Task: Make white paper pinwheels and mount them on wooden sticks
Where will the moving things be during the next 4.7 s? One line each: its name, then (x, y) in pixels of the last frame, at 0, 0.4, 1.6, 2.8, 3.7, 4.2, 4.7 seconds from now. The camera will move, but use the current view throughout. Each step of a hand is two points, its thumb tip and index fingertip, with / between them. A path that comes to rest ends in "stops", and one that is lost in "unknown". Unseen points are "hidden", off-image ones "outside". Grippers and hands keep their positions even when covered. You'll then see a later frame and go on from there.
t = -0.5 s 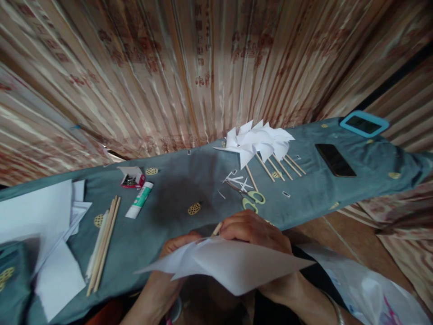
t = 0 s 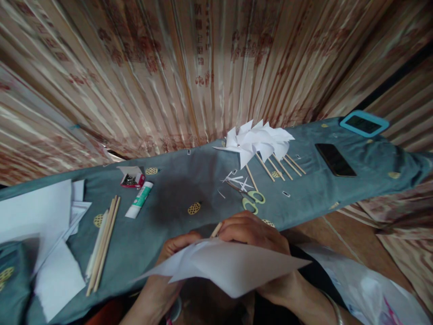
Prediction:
white paper pinwheel on a wooden stick: (215, 263) (214, 263) (214, 264) (215, 254) (209, 223) (195, 223) (180, 233)
left hand: (208, 258)/(205, 254) (206, 254)/(200, 255) (204, 254)/(202, 252) (204, 257)/(208, 254) (204, 253)/(200, 256) (197, 253)/(192, 250) (187, 267)/(183, 267)
right hand: (220, 250)/(219, 245) (221, 253)/(218, 246) (222, 254)/(215, 247) (230, 247)/(219, 242) (215, 224)/(214, 219) (199, 221)/(200, 214) (181, 236)/(186, 224)

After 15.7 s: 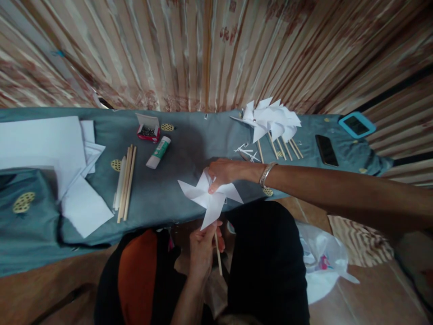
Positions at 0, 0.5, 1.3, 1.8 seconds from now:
right hand: (211, 194)/(213, 183) (211, 194)/(213, 184) (212, 194)/(215, 185) (222, 160)/(225, 167)

